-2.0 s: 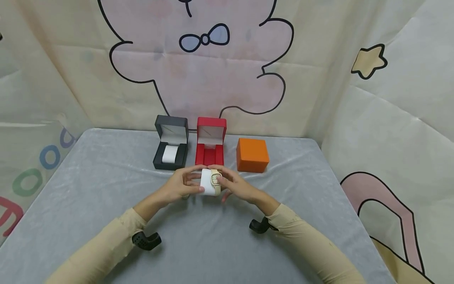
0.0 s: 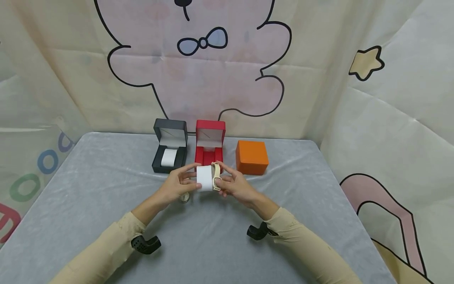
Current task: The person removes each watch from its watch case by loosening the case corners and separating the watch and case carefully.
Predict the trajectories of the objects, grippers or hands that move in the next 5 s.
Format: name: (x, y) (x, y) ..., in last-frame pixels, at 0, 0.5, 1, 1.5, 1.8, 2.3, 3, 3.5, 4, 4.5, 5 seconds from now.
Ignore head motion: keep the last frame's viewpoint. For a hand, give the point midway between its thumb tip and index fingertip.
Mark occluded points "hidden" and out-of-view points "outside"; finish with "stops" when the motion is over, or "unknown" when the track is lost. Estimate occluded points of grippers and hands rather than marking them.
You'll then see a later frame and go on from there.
cream watch with square face: (217, 178) (222, 178) (223, 179) (225, 182) (228, 185) (228, 194) (229, 195) (229, 194) (230, 195) (229, 194) (229, 191)
white watch cushion: (204, 178) (205, 179) (202, 179) (203, 177) (204, 173) (206, 169) (208, 163) (208, 158) (209, 157) (207, 155) (209, 153)
left hand: (203, 176) (203, 176) (201, 175) (202, 173) (203, 170) (206, 165) (208, 159) (208, 155) (208, 154) (207, 151) (209, 149)
right hand: (219, 172) (228, 169) (225, 171) (228, 177) (230, 180) (230, 190) (231, 191) (230, 190) (232, 192) (231, 192) (231, 188)

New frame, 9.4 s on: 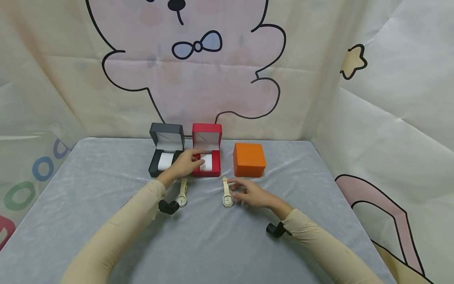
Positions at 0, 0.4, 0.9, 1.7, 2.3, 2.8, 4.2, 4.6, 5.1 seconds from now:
left hand: (208, 157) (210, 156) (217, 157) (238, 156) (244, 155) (249, 154) (251, 157) (251, 156) (251, 152)
right hand: (232, 190) (237, 188) (255, 181) (272, 169) (268, 163) (262, 163) (260, 163) stops

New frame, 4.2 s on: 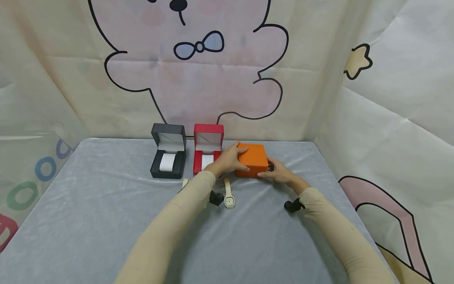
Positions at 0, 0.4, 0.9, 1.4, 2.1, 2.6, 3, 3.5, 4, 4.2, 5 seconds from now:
left hand: (253, 158) (253, 157) (253, 153) (253, 153) (254, 150) (253, 144) (251, 134) (250, 137) (244, 130) (244, 130) (244, 142)

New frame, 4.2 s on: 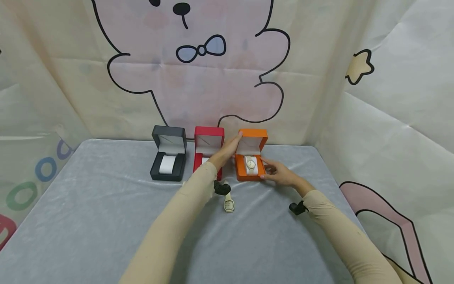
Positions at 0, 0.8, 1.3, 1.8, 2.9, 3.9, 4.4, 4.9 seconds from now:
left hand: (245, 133) (244, 145) (250, 156) (253, 159) (254, 164) stops

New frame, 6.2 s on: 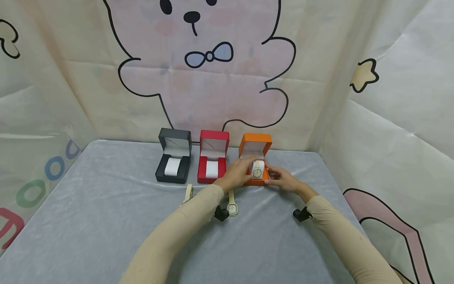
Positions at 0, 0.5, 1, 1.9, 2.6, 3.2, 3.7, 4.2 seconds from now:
round-faced watch on white cushion: (258, 170) (258, 170) (256, 164) (256, 166) (254, 169) (250, 172) (244, 176) (240, 179)
left hand: (260, 168) (261, 167) (258, 162) (257, 162) (255, 165) (250, 167) (244, 172) (239, 176)

